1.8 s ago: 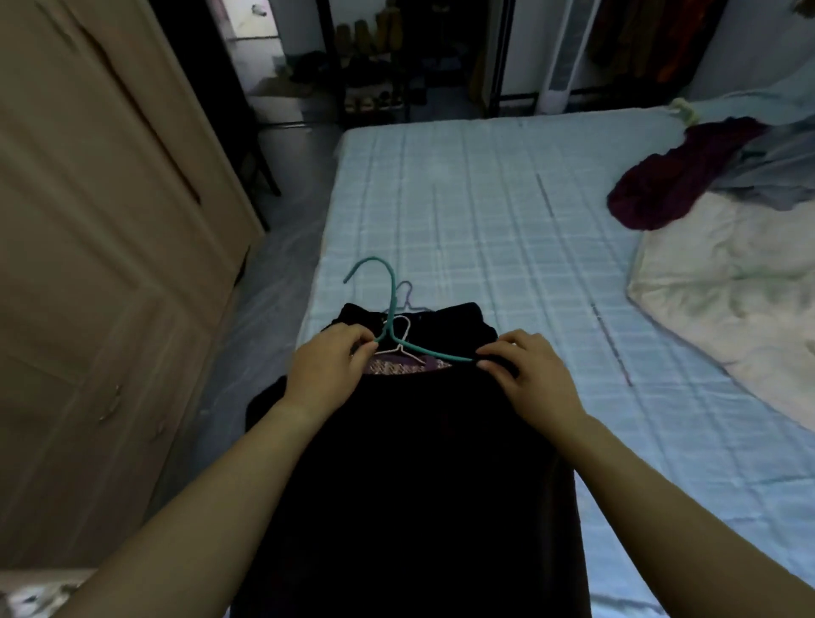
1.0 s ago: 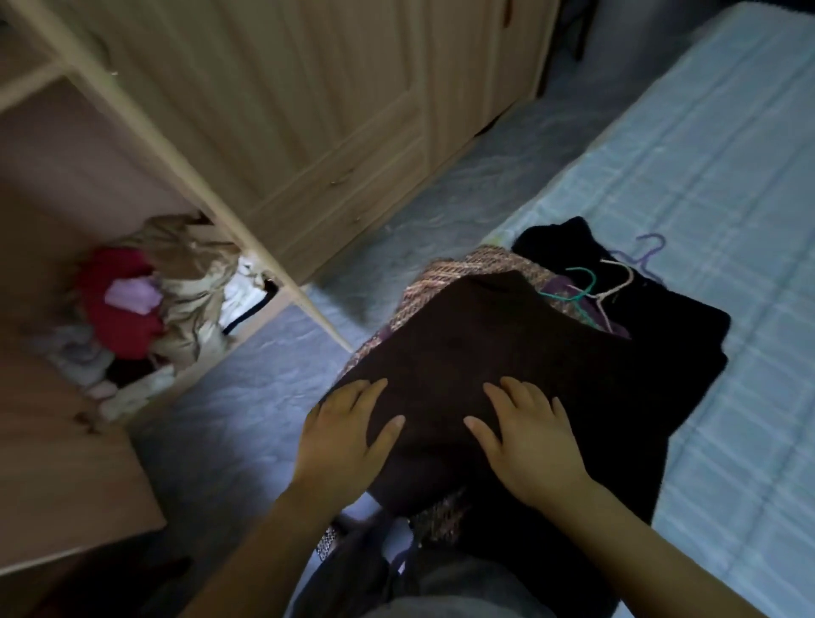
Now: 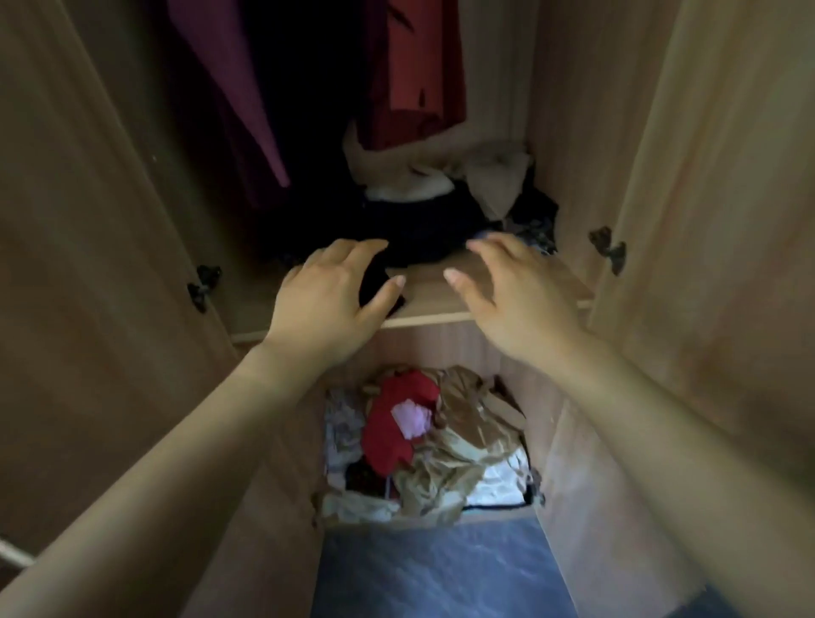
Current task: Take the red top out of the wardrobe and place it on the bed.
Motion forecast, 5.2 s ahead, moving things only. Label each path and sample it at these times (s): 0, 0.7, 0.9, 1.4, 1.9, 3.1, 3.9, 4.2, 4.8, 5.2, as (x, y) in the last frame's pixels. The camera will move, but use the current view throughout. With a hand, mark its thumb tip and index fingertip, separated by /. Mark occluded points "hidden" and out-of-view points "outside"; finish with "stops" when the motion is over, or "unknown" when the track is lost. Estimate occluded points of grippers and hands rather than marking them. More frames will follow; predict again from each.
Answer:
red top with black dashes on an orange hanger: (414, 70) (414, 70) (414, 70) outside outside outside (451, 71) (483, 135) outside outside
left hand: (400, 276)/(380, 238) outside outside outside outside outside outside outside outside unknown
right hand: (448, 265)/(472, 238) outside outside outside outside outside outside outside unknown

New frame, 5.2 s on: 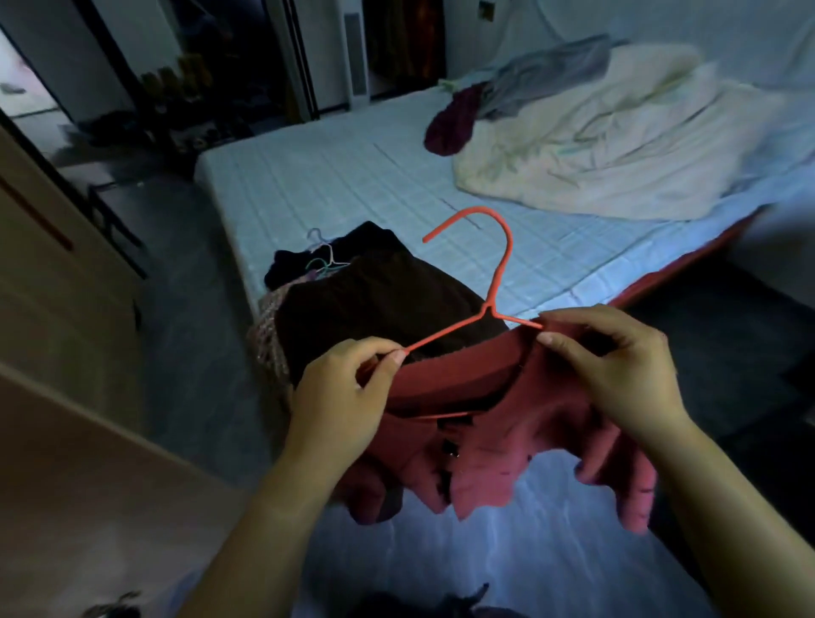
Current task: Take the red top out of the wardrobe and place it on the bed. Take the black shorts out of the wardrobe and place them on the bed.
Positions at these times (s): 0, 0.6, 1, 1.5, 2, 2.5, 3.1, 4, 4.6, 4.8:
red top with black dashes on an orange hanger: (465, 433) (419, 297) (389, 295) (367, 320) (367, 320) hidden hidden hidden hidden hidden
left hand: (400, 350)/(405, 351) (359, 174)/(363, 177) (315, 191)/(316, 195) (334, 262)/(319, 280) (262, 378)/(231, 410) unknown
right hand: (539, 334)/(542, 315) (451, 166)/(449, 150) (381, 174)/(376, 167) (366, 248)/(364, 253) (279, 351)/(276, 352) outside unknown

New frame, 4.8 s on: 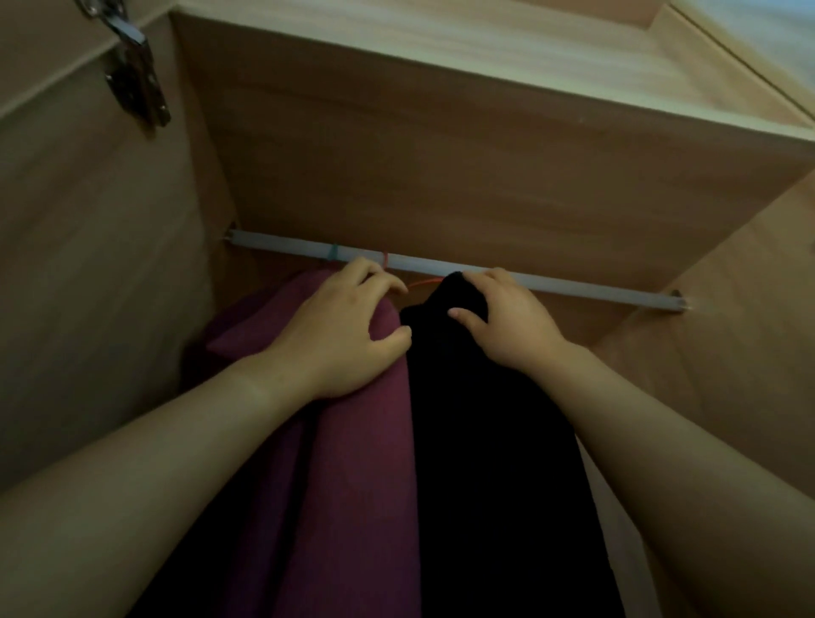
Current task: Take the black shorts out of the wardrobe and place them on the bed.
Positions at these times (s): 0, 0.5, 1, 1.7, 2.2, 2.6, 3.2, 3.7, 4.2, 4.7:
black shorts on an orange hanger: (497, 459) (480, 448) (478, 458) (511, 474) (549, 469) (661, 583) outside hidden hidden hidden
magenta coat on a teal hanger: (325, 471) (305, 461) (298, 481) (302, 489) (333, 482) outside stops
left hand: (417, 323)/(411, 280) (394, 351)/(397, 327) (380, 378)/(384, 352) (390, 391)/(397, 353) (423, 371)/(424, 333) (518, 409)/(506, 362) (664, 552)/(633, 575) unknown
right hand: (448, 304)/(461, 266) (439, 299)/(441, 287) (439, 294)/(436, 289) (547, 299)/(543, 299) (593, 288)/(584, 287) (717, 390)/(709, 385) outside unknown

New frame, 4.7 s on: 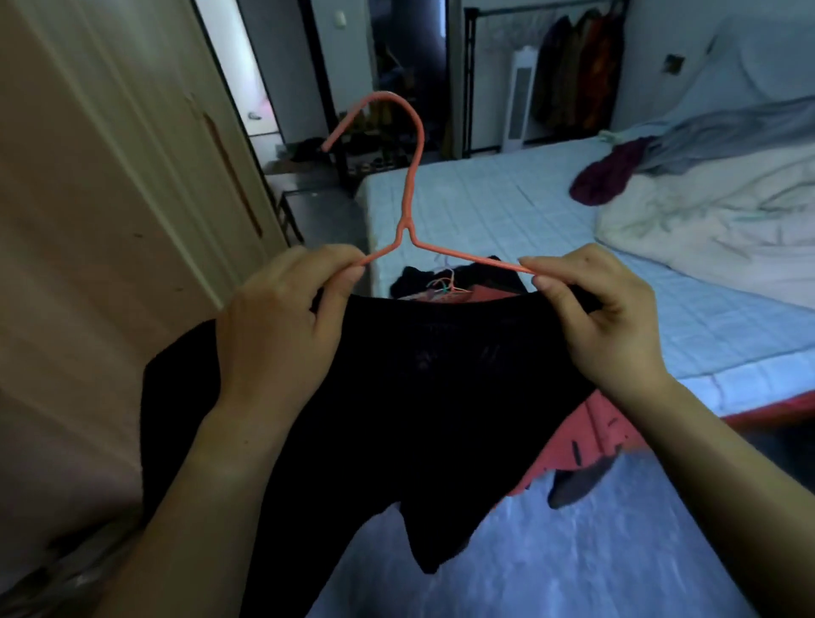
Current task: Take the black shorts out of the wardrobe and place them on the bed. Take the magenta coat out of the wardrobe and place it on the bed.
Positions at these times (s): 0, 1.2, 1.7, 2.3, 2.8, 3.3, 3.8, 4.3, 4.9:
black shorts on an orange hanger: (376, 427) (470, 295) (418, 489) (418, 489) hidden hidden hidden hidden hidden
left hand: (355, 265)/(360, 256) (445, 238)/(437, 236) (433, 311)/(413, 327) (81, 567)/(42, 596) unknown
right hand: (538, 273)/(527, 256) (499, 235)/(498, 230) (454, 304)/(450, 306) (116, 506)/(124, 500) unknown

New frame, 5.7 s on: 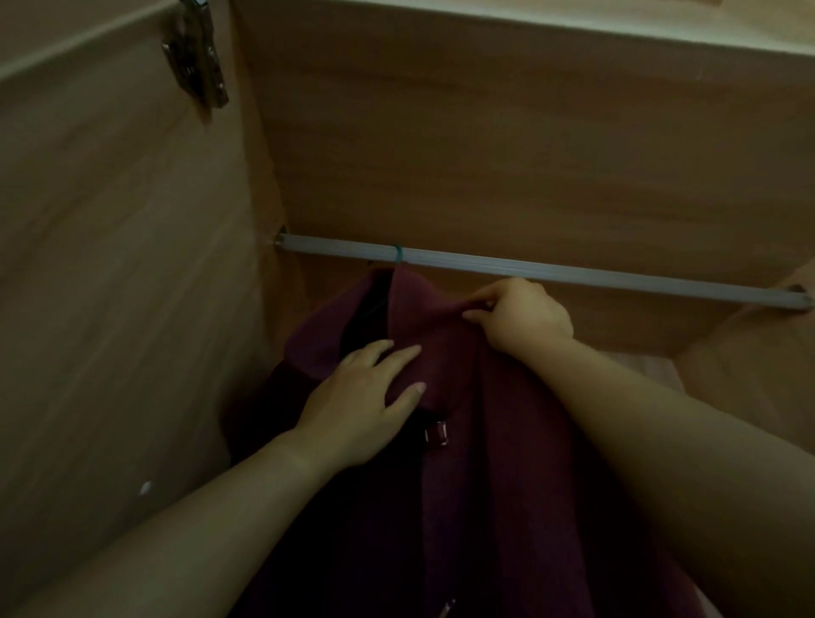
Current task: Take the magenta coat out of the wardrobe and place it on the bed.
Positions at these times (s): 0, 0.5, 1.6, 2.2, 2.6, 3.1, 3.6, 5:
magenta coat on a teal hanger: (446, 478) (480, 476) outside hidden hidden hidden hidden hidden
left hand: (424, 379)/(423, 335) (444, 324)/(438, 285) outside unknown
right hand: (464, 309)/(462, 296) (513, 283)/(513, 272) outside unknown

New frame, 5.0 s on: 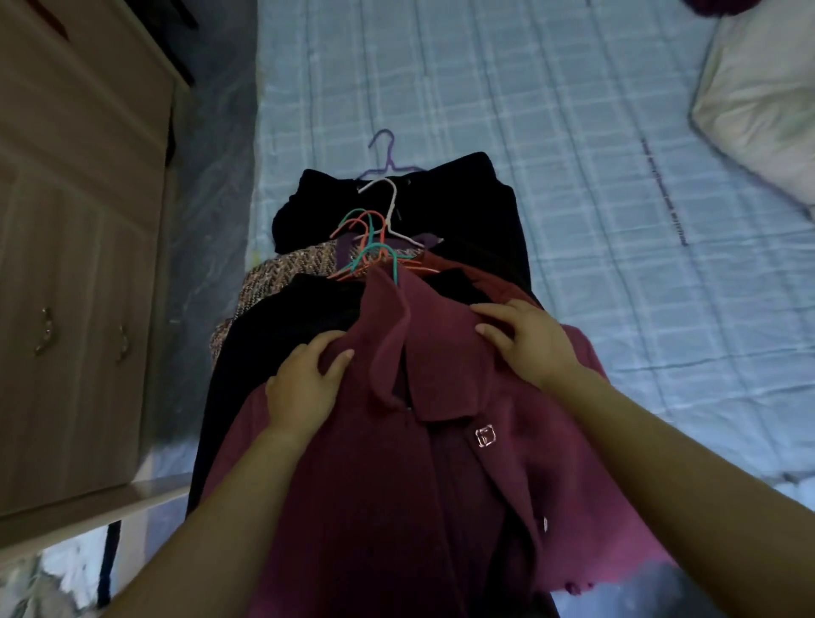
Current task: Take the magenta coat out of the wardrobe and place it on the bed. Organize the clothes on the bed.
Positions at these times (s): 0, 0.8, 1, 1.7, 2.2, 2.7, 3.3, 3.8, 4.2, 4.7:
magenta coat on a teal hanger: (427, 471) (512, 476) (592, 485) outside outside (724, 364) (745, 316) stops
left hand: (352, 349)/(344, 334) outside outside unknown
right hand: (478, 325)/(472, 308) outside outside unknown

